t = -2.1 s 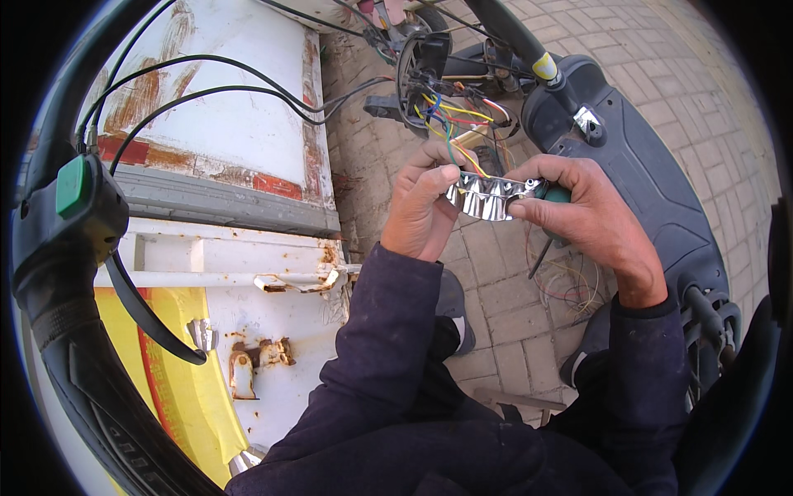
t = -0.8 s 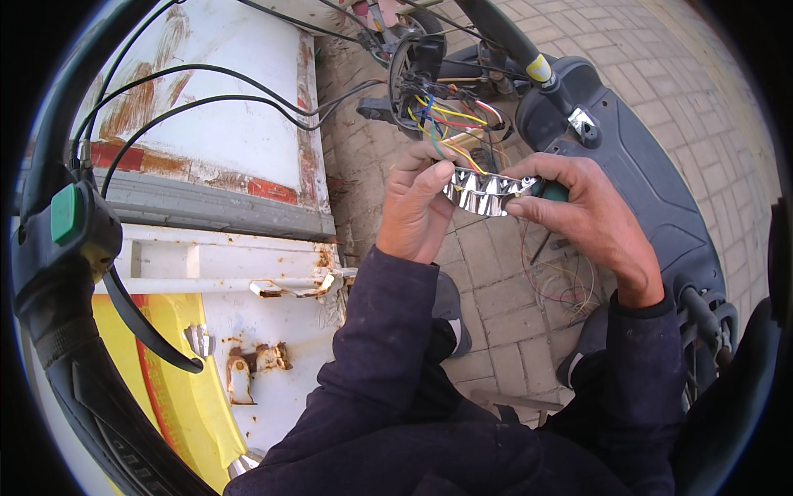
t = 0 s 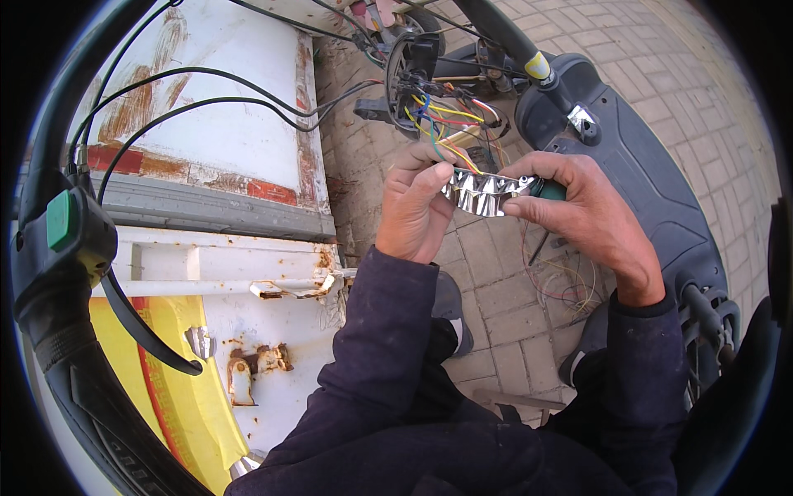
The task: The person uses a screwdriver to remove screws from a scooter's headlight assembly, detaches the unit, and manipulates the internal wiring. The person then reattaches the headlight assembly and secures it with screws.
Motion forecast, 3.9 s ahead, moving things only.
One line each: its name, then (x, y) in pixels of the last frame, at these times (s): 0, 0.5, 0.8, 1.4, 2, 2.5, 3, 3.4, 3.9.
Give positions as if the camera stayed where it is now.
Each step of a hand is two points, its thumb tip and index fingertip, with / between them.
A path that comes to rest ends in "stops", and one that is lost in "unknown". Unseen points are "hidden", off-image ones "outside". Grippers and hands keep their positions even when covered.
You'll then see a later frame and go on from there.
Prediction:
green-handled screwdriver: (553, 192) (554, 190) (555, 201) (556, 207) (553, 221) stops
left hand: (443, 169)/(445, 158) (448, 172)/(449, 160) (453, 171)/(452, 162) (457, 172)/(454, 165) (456, 165)/(457, 163) (451, 165)/(454, 160) (445, 160)/(457, 158) (449, 161)/(463, 159) (456, 166)/(464, 160)
right hand: (511, 209)/(511, 188) (518, 205)/(512, 182) (520, 201)/(514, 185) (517, 195)/(511, 181) (516, 196)/(512, 188) (515, 200)/(511, 190) (516, 197)/(512, 189) stops

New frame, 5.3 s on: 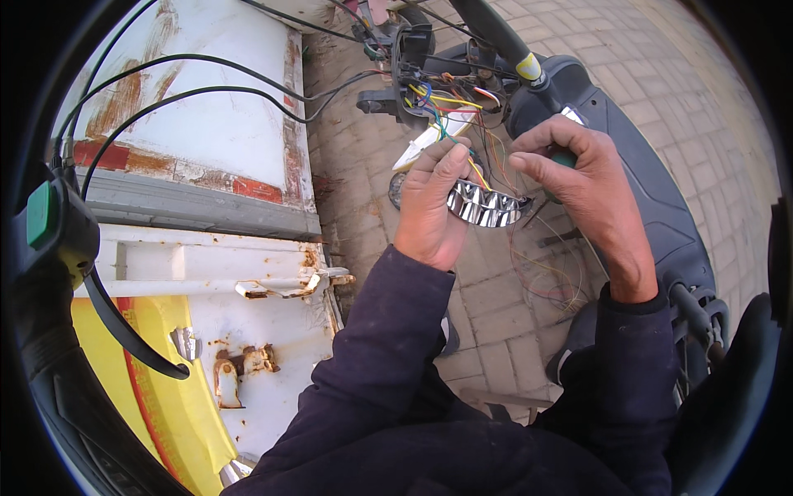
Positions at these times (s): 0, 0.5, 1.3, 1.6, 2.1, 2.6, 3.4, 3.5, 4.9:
chrome headlight reflector: (484, 206) (490, 207) (490, 207) (494, 205) (493, 204) (500, 217) (485, 213) stops
green-handled screwdriver: (561, 162) (538, 165) hidden hidden (552, 165) (549, 179) (543, 201) (542, 201) (527, 209)
bundle of colored headlight wires: (445, 114) (456, 119) (453, 117) (455, 116) (452, 115) (469, 123) (473, 120) (473, 120) (466, 125)
left hand: (456, 148)/(461, 143) (470, 153)/(475, 146) (473, 157)/(478, 150) (478, 158)/(485, 149) (471, 151)/(478, 156) (496, 176)/(500, 169) (459, 148)/(482, 153) (456, 145)/(479, 150) (450, 138)/(474, 148)
right hand: (516, 166)/(520, 156) (494, 164)/(492, 162) (501, 169)/(511, 164) (501, 170)/(515, 164) (522, 159)/(527, 152) (506, 164)/(508, 154) (507, 163)/(509, 165) (505, 166)/(508, 168) (490, 180)/(497, 183)

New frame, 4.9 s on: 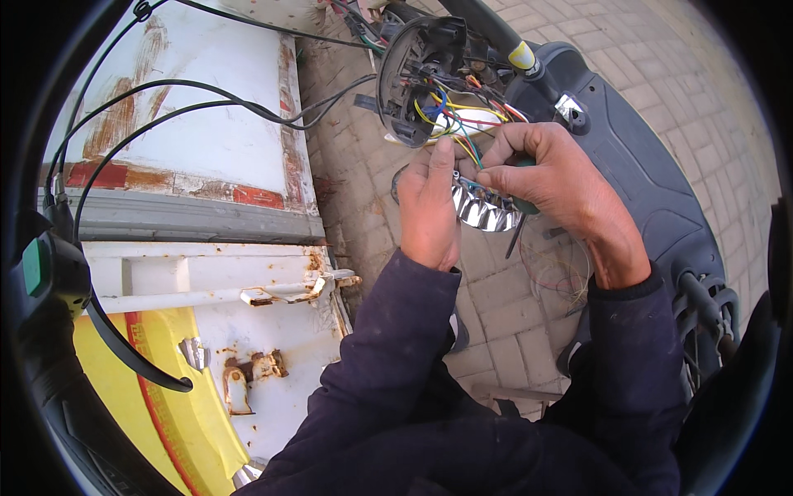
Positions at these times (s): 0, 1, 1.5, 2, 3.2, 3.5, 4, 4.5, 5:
chrome headlight reflector: (486, 208) (487, 213) (487, 202) (511, 227) (471, 272) (474, 272) (483, 271) (488, 267) (481, 267)
green-handled screwdriver: (525, 205) (544, 217) (573, 240) (574, 265) (532, 286) (535, 320) (540, 316) (542, 307) (537, 303)
white oval headlight cover with circuit board: (456, 124) (456, 124) (456, 124) (456, 124) (430, 159) (433, 162) (425, 170) stops
left hand: (442, 136)/(468, 144) (439, 149)/(459, 153) (438, 161)/(453, 162) (473, 192)/(487, 195) (419, 197)/(437, 179) (422, 201)/(441, 184) (418, 203)/(431, 180) (411, 206)/(424, 178) (411, 204)/(422, 176)
right hand: (485, 177)/(493, 179) (503, 186)/(497, 180) (528, 208)/(522, 189) (542, 231)/(525, 219) (505, 287)/(486, 268) (508, 290)/(490, 276) (515, 288)/(497, 274) (515, 282)/(499, 269) (512, 289)/(495, 274)

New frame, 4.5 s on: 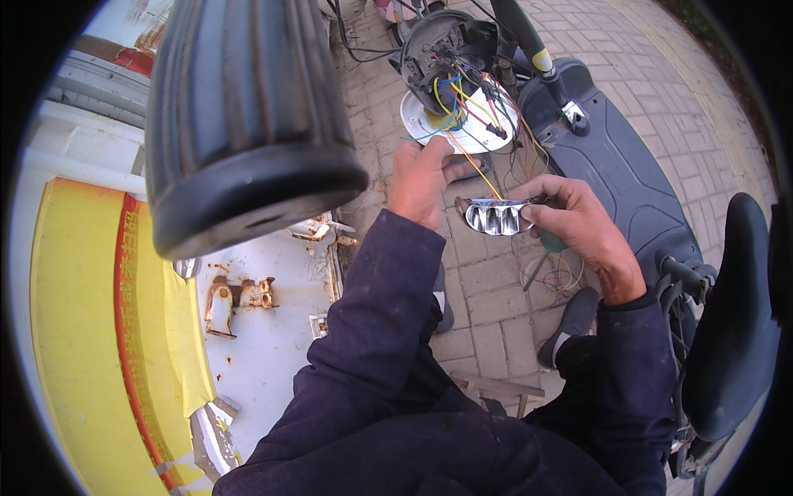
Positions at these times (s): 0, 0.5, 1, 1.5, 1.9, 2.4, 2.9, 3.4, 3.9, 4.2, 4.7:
chrome headlight reflector: (498, 217) (492, 217) (469, 209) (471, 206) (490, 200) (505, 198) (505, 198) hidden hidden hidden hidden
green-handled screwdriver: (551, 241) (547, 237) (557, 229) (556, 225) (530, 189) (540, 168) (569, 173) (595, 146) (569, 147) (571, 149) (555, 148)
white oval headlight cover with circuit board: (457, 120) (459, 120) (470, 122) (465, 121) (460, 120) (467, 122) (448, 130) (481, 136) (478, 131) (496, 144) (509, 134)
bundle of colored headlight wires: (465, 103) (465, 103) (465, 103) (470, 105) (476, 107) (489, 107) (516, 108) (516, 108) (516, 108) (516, 108) hidden
left hand: (448, 138)/(459, 124) (449, 135)/(459, 120) (448, 142)/(457, 125) (439, 139)/(445, 121) (466, 141)/(468, 121) (403, 114)/(438, 110) (442, 141)/(448, 118) (490, 163)/(472, 127) (498, 158)/(477, 125) (487, 160)/(468, 129) (482, 154)/(465, 123)
right hand: (529, 215)/(515, 205) (526, 222)/(511, 209) (531, 178)/(527, 178) (535, 164)/(527, 170) (511, 137)/(506, 151) (512, 120)/(511, 138) (560, 104)/(549, 137) (628, 77)/(611, 94) (573, 86)/(581, 110) (530, 123)/(564, 117) (526, 152)/(550, 131)

